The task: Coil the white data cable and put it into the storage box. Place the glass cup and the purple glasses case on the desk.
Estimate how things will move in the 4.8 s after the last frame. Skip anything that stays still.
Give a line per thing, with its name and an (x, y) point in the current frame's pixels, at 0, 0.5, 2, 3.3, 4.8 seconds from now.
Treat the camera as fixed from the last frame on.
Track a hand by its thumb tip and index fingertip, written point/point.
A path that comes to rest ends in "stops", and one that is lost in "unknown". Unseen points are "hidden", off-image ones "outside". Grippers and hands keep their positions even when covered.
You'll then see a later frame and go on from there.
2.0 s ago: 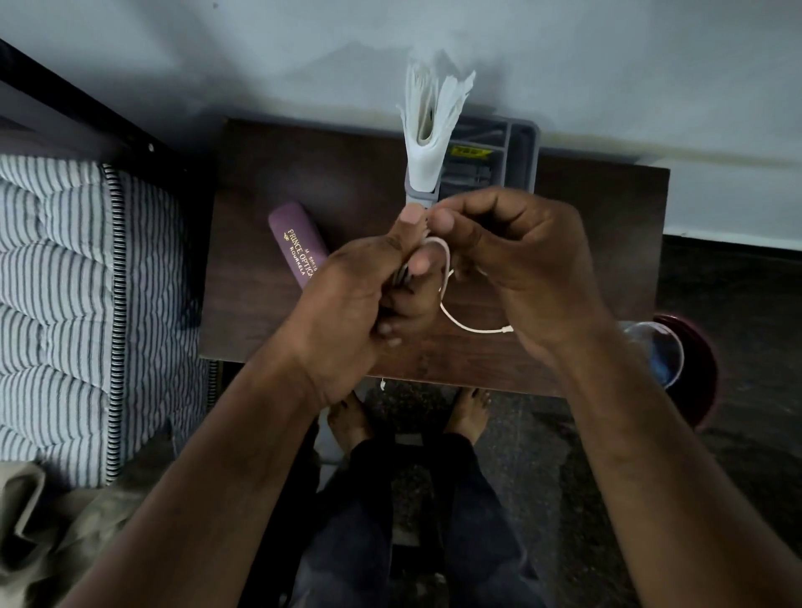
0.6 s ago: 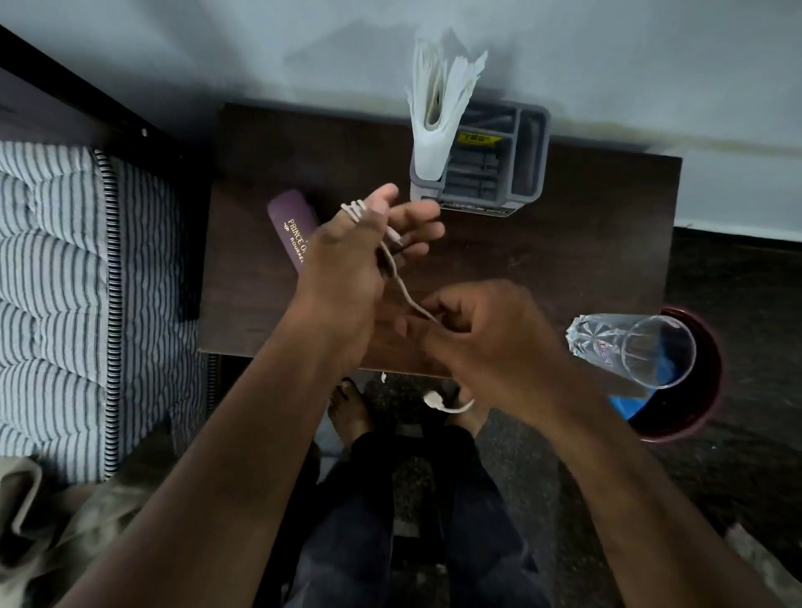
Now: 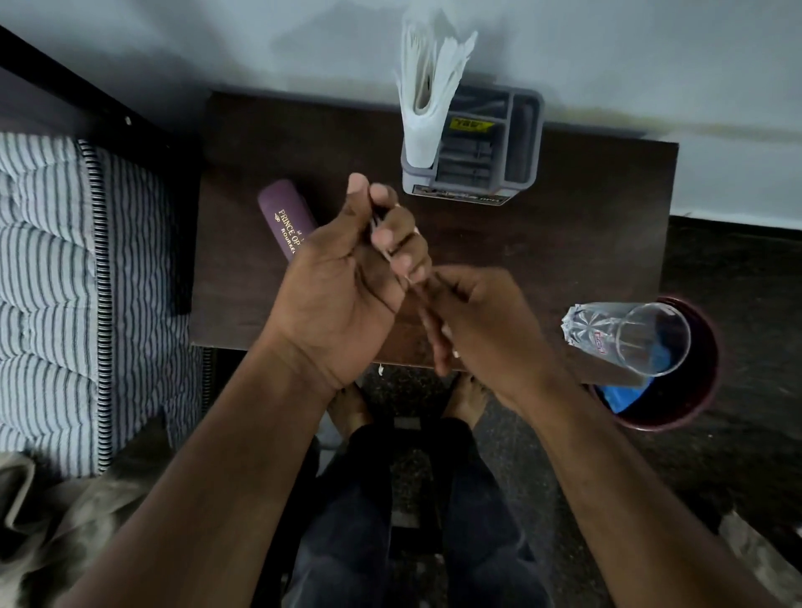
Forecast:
white data cable: (396, 248) (413, 235) (545, 144) (514, 146) (514, 146)
left hand: (364, 182)/(390, 205) (404, 192)/(437, 221) (509, 149)/(517, 125) (448, 224)/(483, 198) (621, 407)/(602, 301)
right hand: (420, 273)/(421, 324) (425, 253)/(431, 232) (559, 140)/(560, 131) (566, 166)/(566, 142) (646, 412)/(684, 324)

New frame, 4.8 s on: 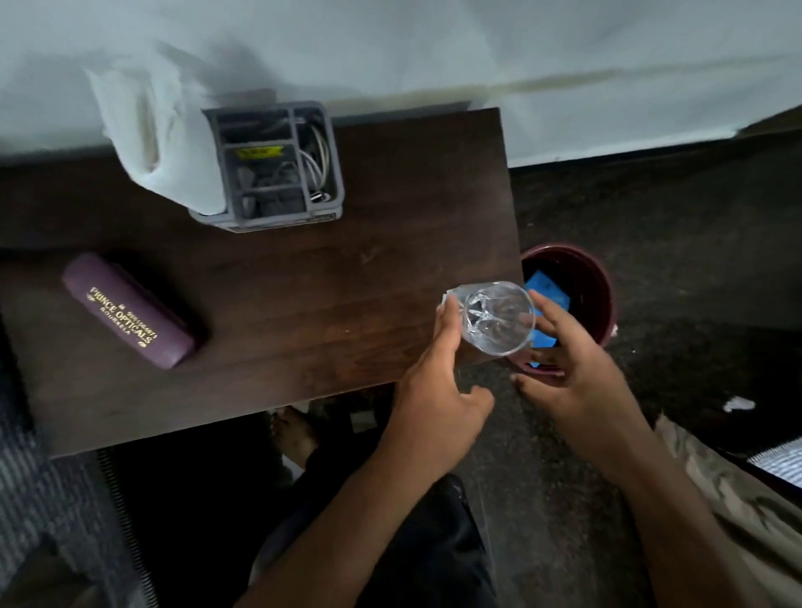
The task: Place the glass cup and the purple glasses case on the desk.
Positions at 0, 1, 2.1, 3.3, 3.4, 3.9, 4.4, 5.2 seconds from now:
clear glass cup: (489, 316) (446, 168) (459, 155) stops
purple glasses case: (129, 310) (129, 310) (129, 310) (120, 308) (115, 310) (60, 214) (73, 218) (82, 214)
left hand: (483, 394)/(448, 292) (456, 259)/(408, 149) (215, 264)/(191, 206) (109, 355)/(111, 331) (95, 354)/(111, 326) (18, 261)/(30, 235) (2, 274)/(5, 226) (154, 292)/(147, 225)
right hand: (515, 386)/(523, 295) (430, 200)/(453, 136) (315, 262)/(335, 188) (129, 364)/(161, 297) (147, 361)/(161, 290) (135, 235)/(98, 175) (134, 220)/(135, 154) (293, 251)/(295, 197)

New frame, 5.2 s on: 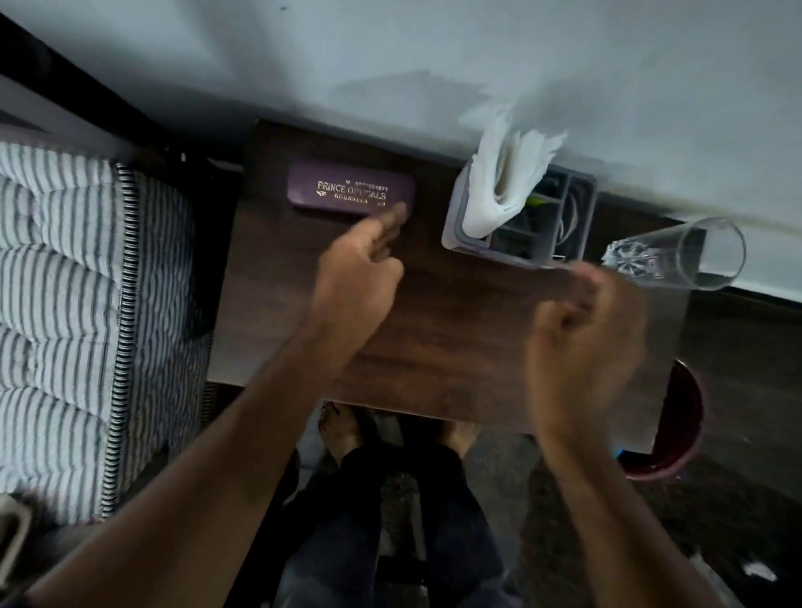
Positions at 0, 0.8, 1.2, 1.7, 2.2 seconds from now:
left hand: (385, 282)/(397, 222) (329, 262)/(307, 210) (311, 244)/(290, 180) (307, 248)/(246, 182) (446, 289)/(428, 199)
right hand: (557, 307)/(572, 260) (496, 329)/(504, 281) (369, 242)/(427, 191) (379, 258)/(437, 201) (553, 290)/(593, 235)

